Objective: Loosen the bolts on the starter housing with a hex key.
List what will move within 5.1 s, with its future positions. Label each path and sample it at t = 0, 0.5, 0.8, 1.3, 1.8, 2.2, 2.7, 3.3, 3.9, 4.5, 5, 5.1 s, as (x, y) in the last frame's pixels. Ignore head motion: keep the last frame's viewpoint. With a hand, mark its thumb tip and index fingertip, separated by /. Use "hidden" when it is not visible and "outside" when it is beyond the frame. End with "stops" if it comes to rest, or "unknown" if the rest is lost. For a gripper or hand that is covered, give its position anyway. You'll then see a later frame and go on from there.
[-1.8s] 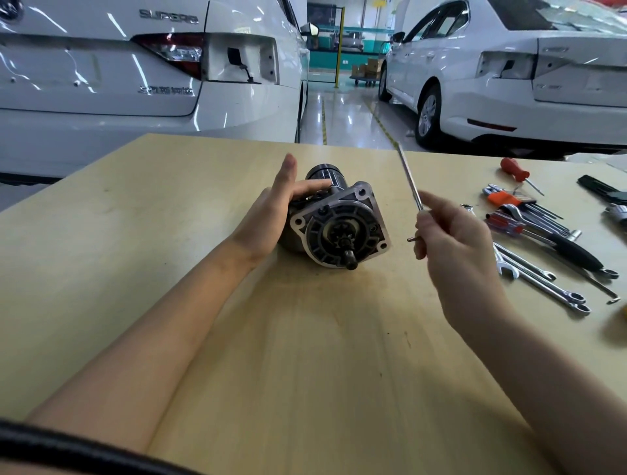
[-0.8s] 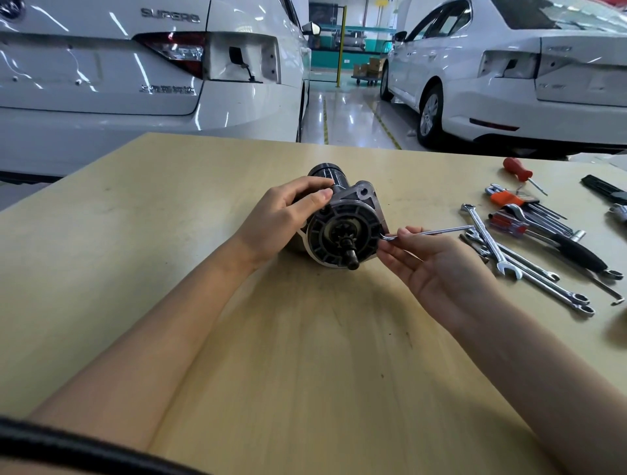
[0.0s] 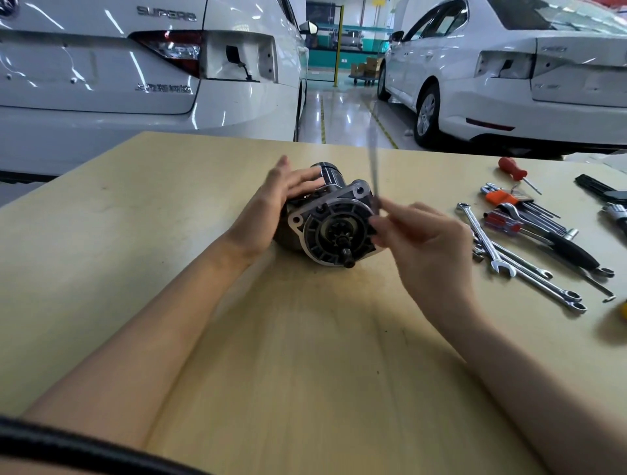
silver L-shaped hex key: (374, 178) (332, 212) (439, 179) (416, 216) (394, 269) (390, 272) (399, 267) (391, 265) (389, 266) (380, 264) (381, 263) (387, 264)
left hand: (290, 159)/(328, 171) (271, 148)/(329, 173) (272, 149)/(332, 183) (274, 149)/(333, 183) (277, 149)/(333, 183) (283, 151)/(332, 182) (283, 152)/(333, 182) (320, 187)/(334, 185) (315, 182)/(333, 186) (314, 181)/(331, 185) (312, 178)/(334, 183) (311, 178)/(336, 184)
right hand: (378, 220)/(379, 193) (378, 220)/(370, 215) (423, 207)/(408, 194) (410, 222)/(397, 206) (386, 258)/(373, 261) (378, 259)/(363, 259) (387, 257)/(366, 256) (380, 257)/(362, 253) (368, 243)/(375, 253) (377, 259)/(351, 245) (369, 247)/(366, 251) (371, 243)/(369, 248)

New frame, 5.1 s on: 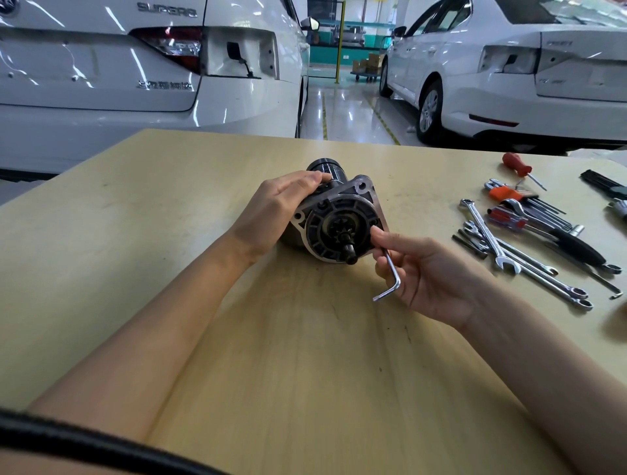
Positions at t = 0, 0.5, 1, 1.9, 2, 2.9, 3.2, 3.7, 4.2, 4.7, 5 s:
right hand: (373, 239)/(371, 244) (383, 248)/(370, 240) (379, 244)/(364, 237) (374, 248)/(360, 240) (374, 246)/(365, 242) (383, 259)/(368, 240) (379, 258)/(368, 239) (375, 244)/(355, 242) (376, 245)/(359, 240) (372, 246)/(365, 244) (370, 245)/(368, 250)

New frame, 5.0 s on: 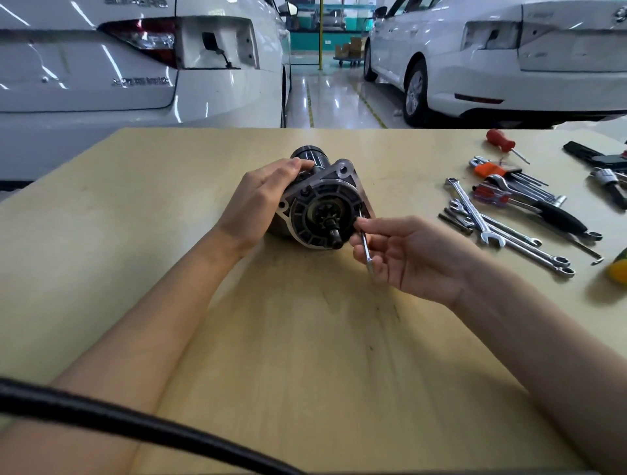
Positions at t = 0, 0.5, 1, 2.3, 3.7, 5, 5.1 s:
silver L-shaped hex key: (364, 242) (365, 245) (373, 249) (404, 230) (387, 220) (438, 197) (436, 214)
right hand: (354, 229)/(353, 235) (358, 236)/(344, 227) (355, 227)/(354, 229) (382, 215)/(384, 218) (351, 233)/(343, 212) (428, 200)/(428, 186) (430, 215)/(431, 204)

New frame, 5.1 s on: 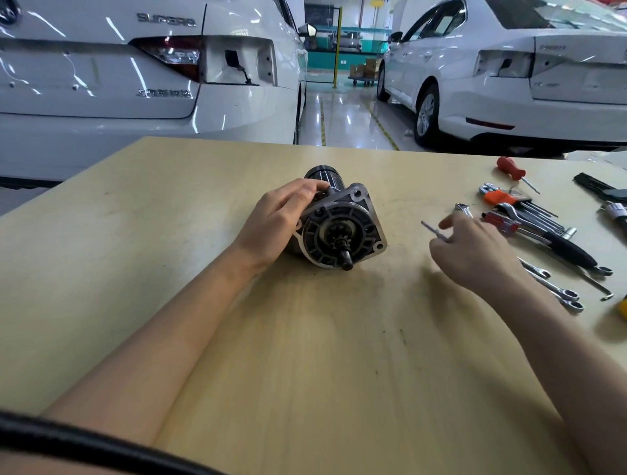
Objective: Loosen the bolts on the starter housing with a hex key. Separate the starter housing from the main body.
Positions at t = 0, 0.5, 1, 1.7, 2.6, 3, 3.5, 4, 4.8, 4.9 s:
silver L-shaped hex key: (446, 239) (437, 230) (391, 251) (425, 223) (388, 249) (394, 266) (397, 264) (435, 235) (420, 205) (444, 201)
gray metal starter housing: (333, 225) (333, 225) (330, 228) (351, 232) (364, 225) (383, 218) (385, 218) (388, 221) (388, 244) (386, 243)
black starter motor main body: (324, 183) (324, 183) (314, 189) (300, 211) (306, 216) (324, 217) (330, 219) (337, 225) (324, 256) (321, 252)
left hand: (307, 184)/(330, 189) (263, 191)/(274, 194) (257, 197)/(275, 204) (254, 206)/(264, 222) (288, 221)/(288, 239) (303, 225)/(309, 250) (345, 256)/(322, 186) (366, 196)/(336, 189) (376, 225)/(326, 230) (344, 212)/(317, 214)
right hand: (440, 239)/(441, 228) (421, 225)/(419, 221) (361, 254)/(365, 234) (373, 244)/(392, 211) (341, 254)/(385, 184) (354, 272)/(368, 196) (361, 271)/(370, 200) (396, 185)/(396, 198) (400, 190)/(424, 236) (416, 182)/(427, 226)

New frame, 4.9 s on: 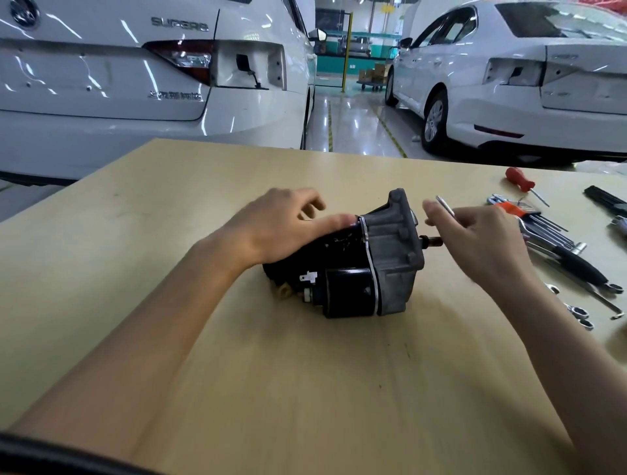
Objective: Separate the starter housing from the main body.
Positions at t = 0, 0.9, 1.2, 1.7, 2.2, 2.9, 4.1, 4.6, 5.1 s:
silver L-shaped hex key: (453, 214) (452, 255) (458, 234) (432, 237) (433, 242) (435, 239) hidden hidden hidden
gray metal starter housing: (393, 255) (402, 229) (395, 223) (383, 255) (372, 263) (390, 254) (385, 267) (399, 264) (377, 262)
black starter motor main body: (328, 263) (324, 228) (318, 220) (311, 232) (307, 236) (317, 229) (372, 198) (433, 180) (435, 191)
left hand: (352, 223)/(324, 223) (309, 246)/(288, 176) (297, 242)/(300, 176) (288, 245)/(295, 197) (288, 228)/(284, 197) (286, 218)/(288, 186) (332, 222)/(274, 121) (358, 275)/(351, 225) (355, 272)/(346, 216)
right hand: (425, 195)/(435, 238) (417, 222)/(411, 224) (434, 221)/(442, 223) (407, 255)/(391, 220) (384, 300)/(375, 226) (387, 282)/(381, 226) (352, 234)/(374, 180) (398, 215)/(423, 174) (405, 228)/(415, 170)

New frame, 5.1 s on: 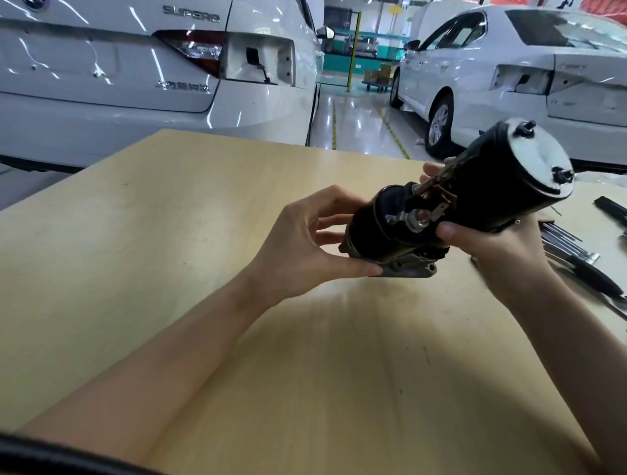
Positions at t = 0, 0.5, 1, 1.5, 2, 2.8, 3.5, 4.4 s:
silver L-shaped hex key: hidden (466, 251) (485, 234) (486, 244) (510, 232) (471, 268) (447, 290) (444, 294)
gray metal starter housing: (400, 264) (371, 248) (365, 246) (375, 244) (381, 251) (317, 244) (269, 240) (269, 240)
black starter motor main body: (464, 194) (436, 194) (431, 191) (441, 190) (456, 179) (506, 197) (458, 215) (403, 236)
left hand: (377, 273)/(370, 216) (362, 258)/(357, 196) (371, 249)/(359, 190) (373, 255)/(369, 197) (375, 252)/(380, 199) (273, 249)/(295, 203) (275, 192)/(268, 178) (375, 216)/(386, 181)
right hand: (433, 231)/(440, 172) (418, 222)/(436, 199) (431, 200)/(444, 191) (447, 185)/(439, 200) (467, 171)/(471, 188) (526, 170)/(480, 187) (480, 187)/(447, 207) (420, 209)/(411, 247)

